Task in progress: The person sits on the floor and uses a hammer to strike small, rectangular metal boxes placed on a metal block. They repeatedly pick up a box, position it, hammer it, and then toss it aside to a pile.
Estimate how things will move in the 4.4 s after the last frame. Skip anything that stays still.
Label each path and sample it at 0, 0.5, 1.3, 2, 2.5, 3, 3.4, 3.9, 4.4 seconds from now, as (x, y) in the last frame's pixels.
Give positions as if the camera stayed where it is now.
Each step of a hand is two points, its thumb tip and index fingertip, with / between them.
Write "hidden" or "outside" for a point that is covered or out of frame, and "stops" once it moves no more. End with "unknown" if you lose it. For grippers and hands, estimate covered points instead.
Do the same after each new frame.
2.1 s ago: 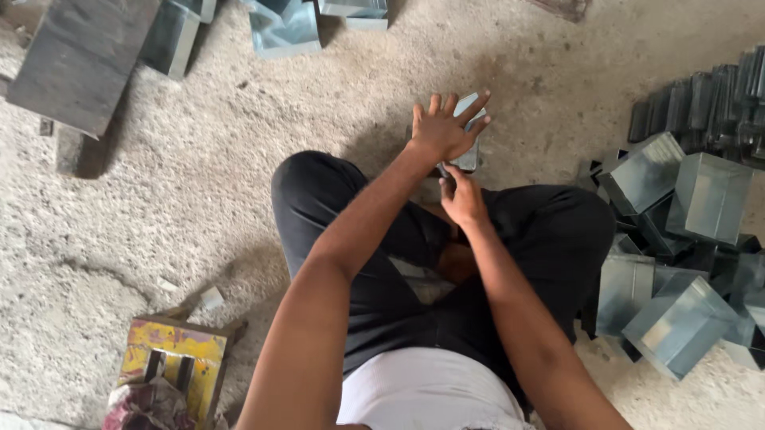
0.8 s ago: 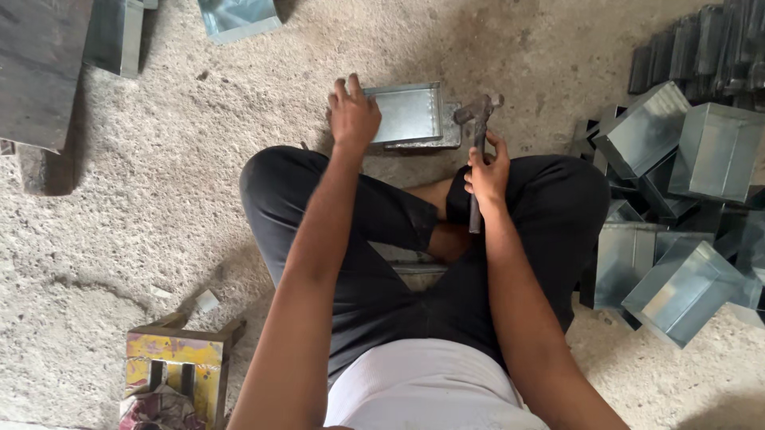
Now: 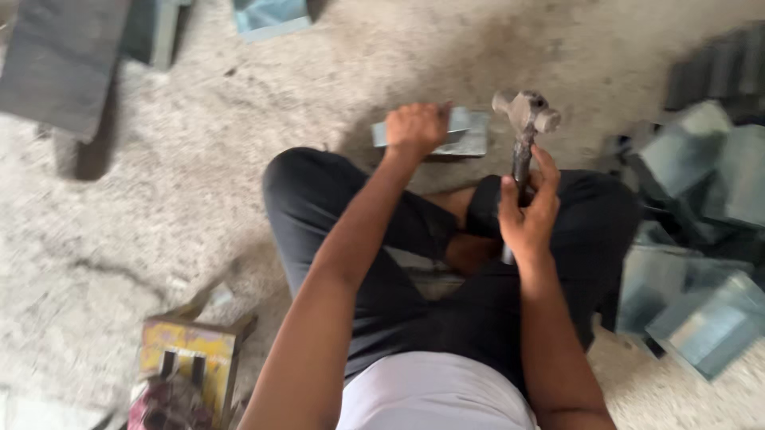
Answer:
ball-peen hammer: (521, 161) (489, 176) (475, 171) (498, 179) (504, 138) (512, 138) (503, 161) (507, 152) (498, 169)
rectangular sheet-metal box: (418, 129) (472, 101) (476, 110) (436, 134) (440, 137) (437, 137) (424, 126) (417, 143) (425, 124)
left hand: (446, 97)/(427, 102) (433, 94)/(435, 115) (438, 112)/(441, 123) (472, 137)/(456, 83) (472, 147)/(454, 92) (472, 149)/(452, 94) (434, 117)/(453, 79) (434, 123)/(451, 111) (444, 115)/(459, 97)
right hand: (503, 166)/(533, 137) (480, 188)/(499, 159) (470, 189)/(479, 163) (490, 180)/(505, 159) (496, 142)/(505, 112) (506, 150)/(516, 125) (495, 167)/(508, 142) (497, 164)/(515, 142) (490, 169)/(504, 147)

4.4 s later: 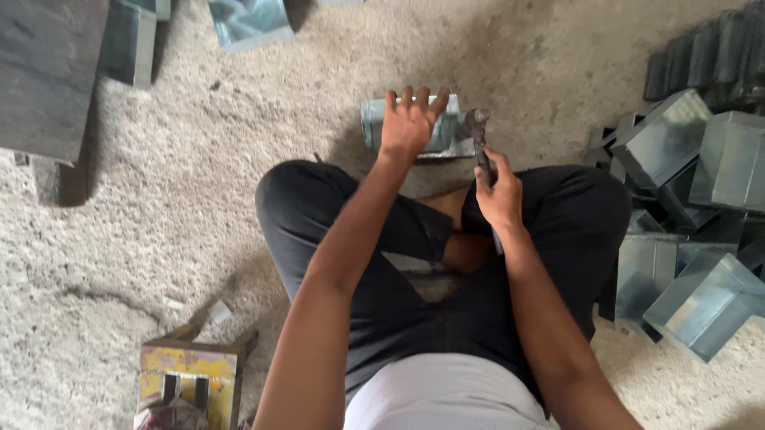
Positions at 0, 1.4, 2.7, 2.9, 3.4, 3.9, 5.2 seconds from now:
ball-peen hammer: (483, 165) (498, 153) (498, 140) (522, 127) (519, 139) (476, 147) (496, 141)
rectangular sheet-metal box: (409, 124) (450, 105) (453, 110) (448, 114) (432, 123) (411, 117) (424, 128)
left hand: (427, 114)/(441, 95) (425, 124)/(415, 100) (426, 132)/(411, 110) (424, 138)/(415, 113) (407, 130)/(390, 103) (390, 118)/(380, 81) (397, 156)/(393, 148)
right hand: (476, 165)/(488, 143) (485, 183)/(513, 137) (489, 167)/(507, 129) (504, 145)/(526, 109) (508, 138)/(519, 109) (476, 160)/(486, 133) (491, 147)/(501, 128)

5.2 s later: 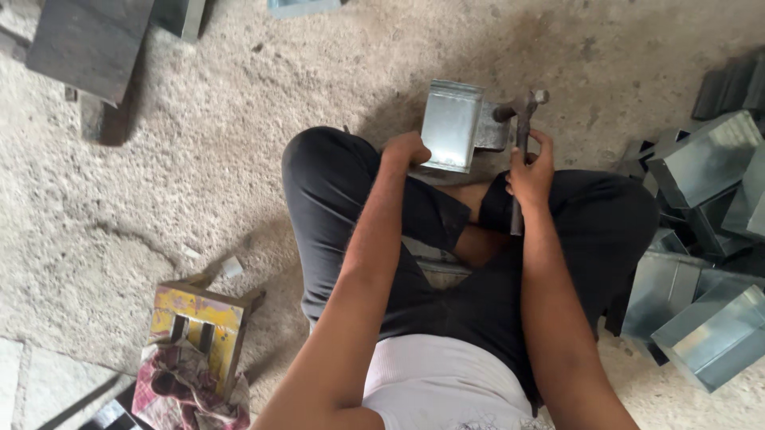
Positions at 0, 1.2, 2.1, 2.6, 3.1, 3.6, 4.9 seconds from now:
ball-peen hammer: (521, 146) (483, 150) (468, 162) (487, 152) (499, 186) (504, 183) (514, 175)
rectangular sheet-metal box: (451, 125) (479, 98) (475, 110) (472, 103) (380, 36) hidden hidden
rectangular sheet-metal box: (749, 193) (749, 193) (749, 193) (749, 193) (749, 193) (749, 193) (446, 131)
left hand: (421, 150)/(417, 142) (455, 128)/(479, 81) (456, 129)/(476, 87) (446, 124)/(475, 78) (377, 76)/(365, 58) (431, 126)/(432, 105) (431, 113)/(440, 85)
right hand: (515, 151)/(528, 133) (479, 164)/(493, 137) (463, 166)/(469, 140) (483, 160)/(496, 138) (492, 192)/(497, 176) (739, 187)/outside (502, 172)/(505, 154)

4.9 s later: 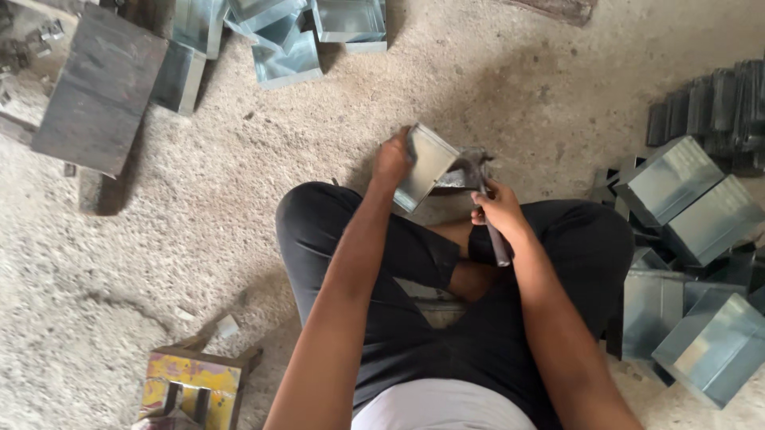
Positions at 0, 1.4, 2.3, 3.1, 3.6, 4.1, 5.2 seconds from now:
ball-peen hammer: (485, 197) (577, 152) (509, 177) (453, 161) (459, 155) (515, 170) (485, 170)
rectangular sheet-metal box: (421, 166) (433, 156) (436, 156) (490, 124) (477, 126) (438, 150) (434, 157)
left hand: (403, 150)/(408, 125) (439, 152)/(442, 141) (442, 144)/(443, 139) (448, 158)/(438, 142) (437, 155)/(430, 137) (406, 155)/(403, 126) (408, 146)/(414, 115)
right hand: (474, 195)/(474, 179) (552, 185)/(592, 156) (501, 188)/(516, 153) (455, 192)/(460, 153) (459, 179)/(472, 146) (502, 188)/(517, 159) (477, 180)/(490, 153)

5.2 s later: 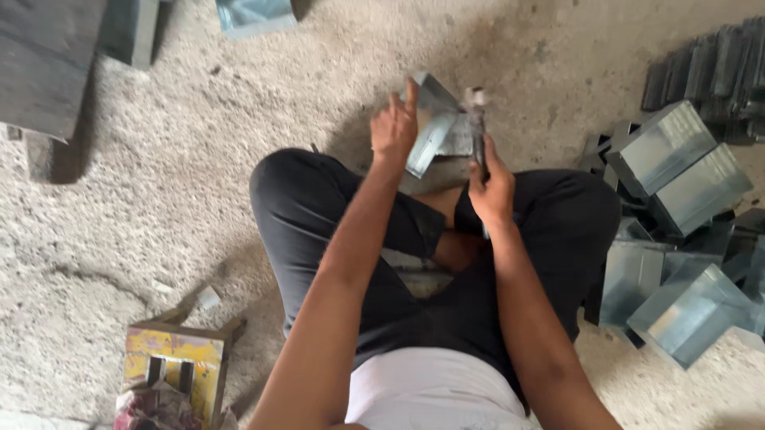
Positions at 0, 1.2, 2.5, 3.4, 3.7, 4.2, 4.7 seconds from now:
ball-peen hammer: (479, 149) (495, 169) (511, 152) (488, 185) (495, 174) (507, 157) (497, 175)
rectangular sheet-metal box: (426, 123) (422, 125) (429, 90) (430, 112) (423, 142) (417, 148) (427, 139)
left hand: (398, 114)/(405, 79) (439, 108)/(431, 108) (445, 118)/(443, 83) (426, 104)/(427, 101) (430, 164)/(430, 159) (422, 124)/(442, 109) (440, 122)/(455, 106)
right hand: (470, 159)/(486, 130) (490, 180)/(508, 148) (500, 167)/(517, 139) (480, 182)/(503, 160) (484, 179)/(499, 159) (497, 177)/(512, 152) (486, 188)/(500, 156)

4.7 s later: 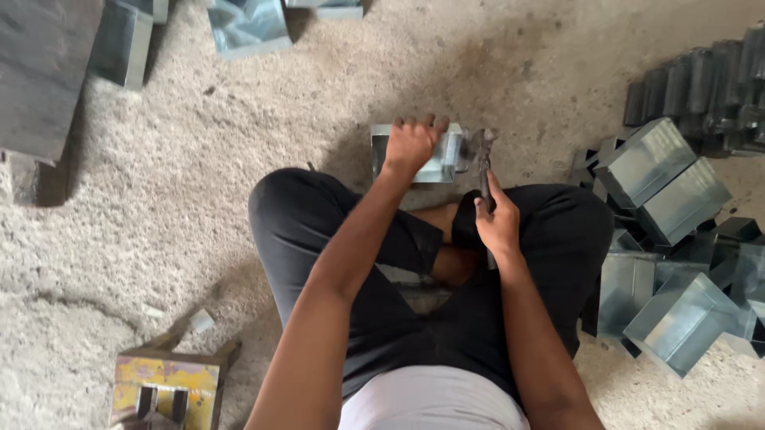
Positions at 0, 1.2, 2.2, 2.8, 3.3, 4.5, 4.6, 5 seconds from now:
ball-peen hammer: (485, 185) (503, 158) (449, 164) (517, 145) (502, 165) (496, 196) (517, 194) (460, 179)
rectangular sheet-metal box: (416, 152) (452, 112) (459, 116) (425, 132) (418, 133) (469, 113) (472, 113) (464, 108)
left hand: (428, 135)/(442, 120) (430, 139)/(410, 111) (431, 136)/(423, 118) (437, 113)/(440, 96) (428, 119)/(432, 97) (435, 110)/(435, 125) (426, 105)/(429, 115) (424, 123)/(432, 123)
right hand: (475, 197)/(488, 167) (495, 201)/(518, 161) (445, 184)/(448, 149) (504, 177)/(528, 140) (492, 183)/(509, 157) (493, 205)/(488, 186) (509, 211)/(505, 179) (462, 201)/(469, 176)

